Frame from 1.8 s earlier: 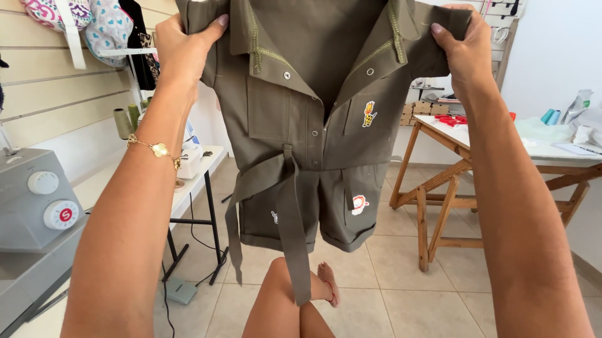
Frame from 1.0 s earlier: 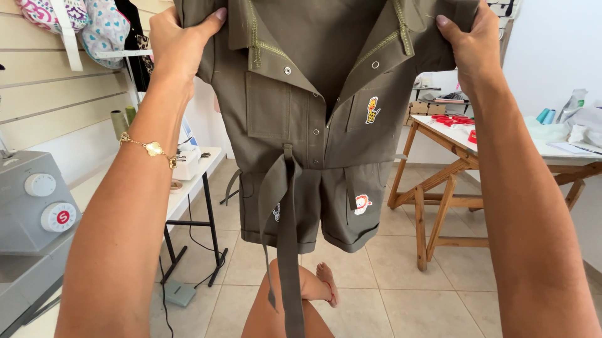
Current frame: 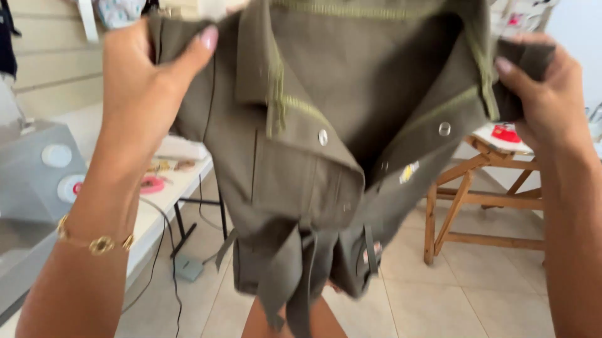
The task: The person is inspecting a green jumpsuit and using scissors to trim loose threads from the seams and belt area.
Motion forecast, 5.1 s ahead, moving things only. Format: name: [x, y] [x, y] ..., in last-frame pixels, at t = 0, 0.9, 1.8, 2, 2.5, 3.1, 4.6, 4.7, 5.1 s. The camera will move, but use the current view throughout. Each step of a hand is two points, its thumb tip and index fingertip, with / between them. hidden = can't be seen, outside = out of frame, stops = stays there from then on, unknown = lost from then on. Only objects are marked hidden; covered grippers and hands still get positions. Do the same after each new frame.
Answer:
olive green jumpsuit: [334, 169] [285, 309] [289, 298] [286, 291] [287, 284] [289, 289] stops
left hand: [213, 37]/[174, 67] [230, 279]/[234, 293] [261, 295]/[267, 300] [260, 292]/[266, 296] [262, 284]/[267, 289] [279, 293]/[267, 298] [271, 287]/[268, 294] [269, 285]/[269, 292] [260, 292]/[265, 298]
right hand: [494, 66]/[510, 48] [323, 261]/[330, 245] [297, 298]/[302, 295] [297, 292]/[302, 283] [278, 289]/[282, 278] [286, 292]/[283, 286] [294, 283]/[299, 277] [294, 281]/[299, 277] [297, 287]/[300, 278]

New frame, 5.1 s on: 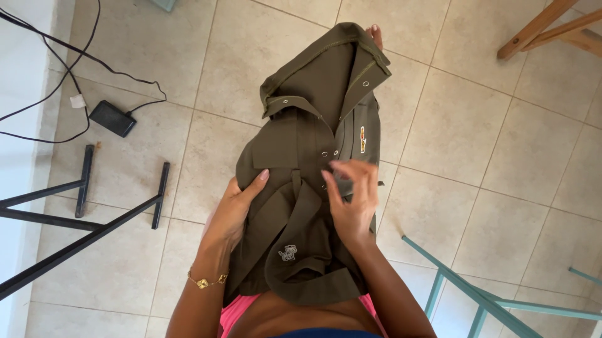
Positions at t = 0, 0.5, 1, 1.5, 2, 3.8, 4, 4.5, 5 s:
olive green jumpsuit: [310, 171] [308, 171] [307, 165] [317, 127] hidden [380, 133] [323, 143] [321, 167] [321, 167]
large silver scissors with charm: hidden hidden hidden outside outside outside outside outside [267, 222]
left hand: [263, 174]/[271, 167] [266, 173]/[274, 159] [235, 102]/[253, 105] [179, 3]/outside unknown
right hand: [324, 171]/[333, 164] [317, 184]/[310, 174] [389, 102]/[391, 94] [481, 39]/[481, 32] unknown

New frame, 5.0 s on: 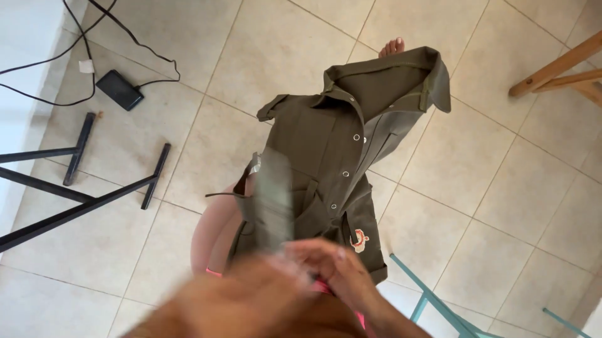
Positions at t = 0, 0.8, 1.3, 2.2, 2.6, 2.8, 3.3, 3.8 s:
olive green jumpsuit: [329, 169] [319, 180] [312, 173] [317, 171] [318, 173] [317, 174] [314, 164] [315, 159]
large silver scissors with charm: [275, 221] [327, 230] [330, 241] [323, 237] [322, 234] [336, 229] [337, 214] [342, 215]
left hand: [275, 260]/[272, 248] [304, 181]/[300, 187] [270, 161]/[253, 154] [299, 175]/[301, 181] [297, 174]/[300, 183] [241, 153]/[248, 151] [282, 169]/[287, 161] [311, 191]/[299, 187]
right hand: [343, 255]/[289, 249] [341, 247]/[317, 233] [319, 273]/[321, 266] [309, 264]/[309, 255] [305, 261]/[309, 252] [329, 264]/[326, 254] [345, 242]/[334, 243] [361, 240]/[339, 252]

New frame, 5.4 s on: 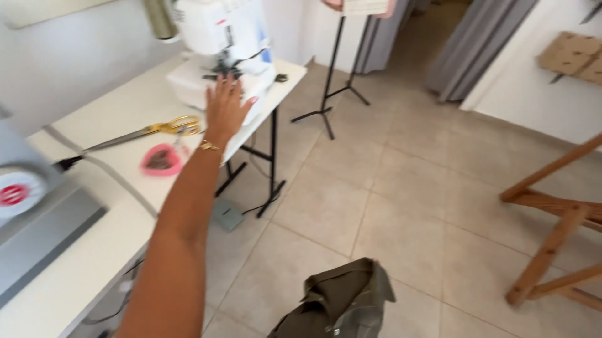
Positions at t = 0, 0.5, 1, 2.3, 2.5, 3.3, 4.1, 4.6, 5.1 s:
olive green jumpsuit: [340, 305] [340, 305] [340, 305] [340, 305] [340, 305] [340, 305] [340, 305] [296, 319] [301, 333]
small thread scissors: [226, 72] [233, 93] [340, 268] outside outside outside outside outside outside
left hand: [257, 98]/[240, 80] [231, 97]/[236, 94] [313, 280]/[326, 263] outside outside outside/[252, 328] [231, 336]/[223, 328] outside outside

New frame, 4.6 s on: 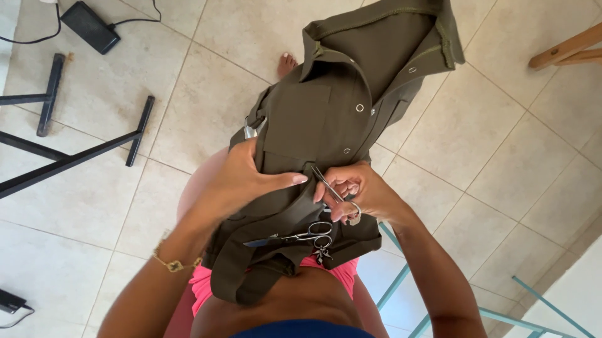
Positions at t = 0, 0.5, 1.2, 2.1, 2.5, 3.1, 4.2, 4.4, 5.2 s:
small thread scissors: [335, 192] [335, 187] [335, 188] [337, 192] [348, 197] [351, 206] [333, 182] stops
left hand: [301, 180]/[295, 146] [300, 173]/[293, 139] [301, 174]/[293, 141] [300, 168]/[293, 148] [292, 170]/[297, 167] [308, 156]/[305, 166] [295, 196]/[290, 165] [297, 188]/[297, 156] [298, 189]/[294, 160]
right hand: [326, 222]/[321, 201] [337, 213]/[325, 197] [339, 213]/[321, 198] [331, 221]/[324, 201] [328, 203]/[342, 193] [360, 230]/[352, 202] [340, 183]/[349, 187] [346, 189]/[355, 186] [347, 181]/[354, 177]

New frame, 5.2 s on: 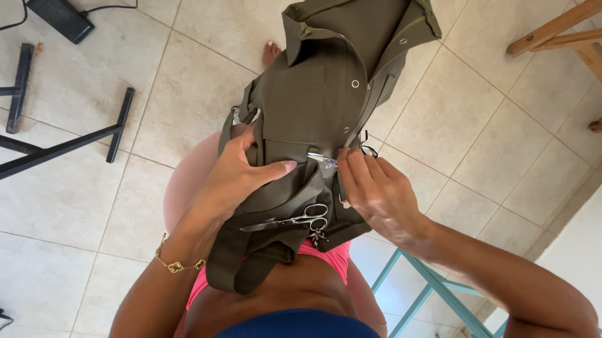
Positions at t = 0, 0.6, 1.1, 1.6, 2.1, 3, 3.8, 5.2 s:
olive green jumpsuit: [309, 139] [306, 138] [306, 136] [328, 138] [328, 140] [308, 142] [330, 144] [326, 136]
small thread scissors: [329, 161] [328, 159] [378, 140] [399, 159] [305, 180] [337, 193] [318, 233] [322, 221]
left hand: [293, 168]/[288, 140] [293, 165]/[285, 143] [288, 162]/[275, 135] [293, 167]/[293, 157] [309, 171]/[264, 126] [255, 178]/[255, 152] [299, 175]/[309, 173] [267, 158]/[269, 163]
right hand: [342, 159]/[348, 155] [342, 157]/[345, 153] [370, 152]/[380, 143] [367, 160]/[375, 146] [276, 212]/[275, 201] [310, 181]/[317, 180] [297, 237]/[282, 226] [293, 202]/[295, 197]

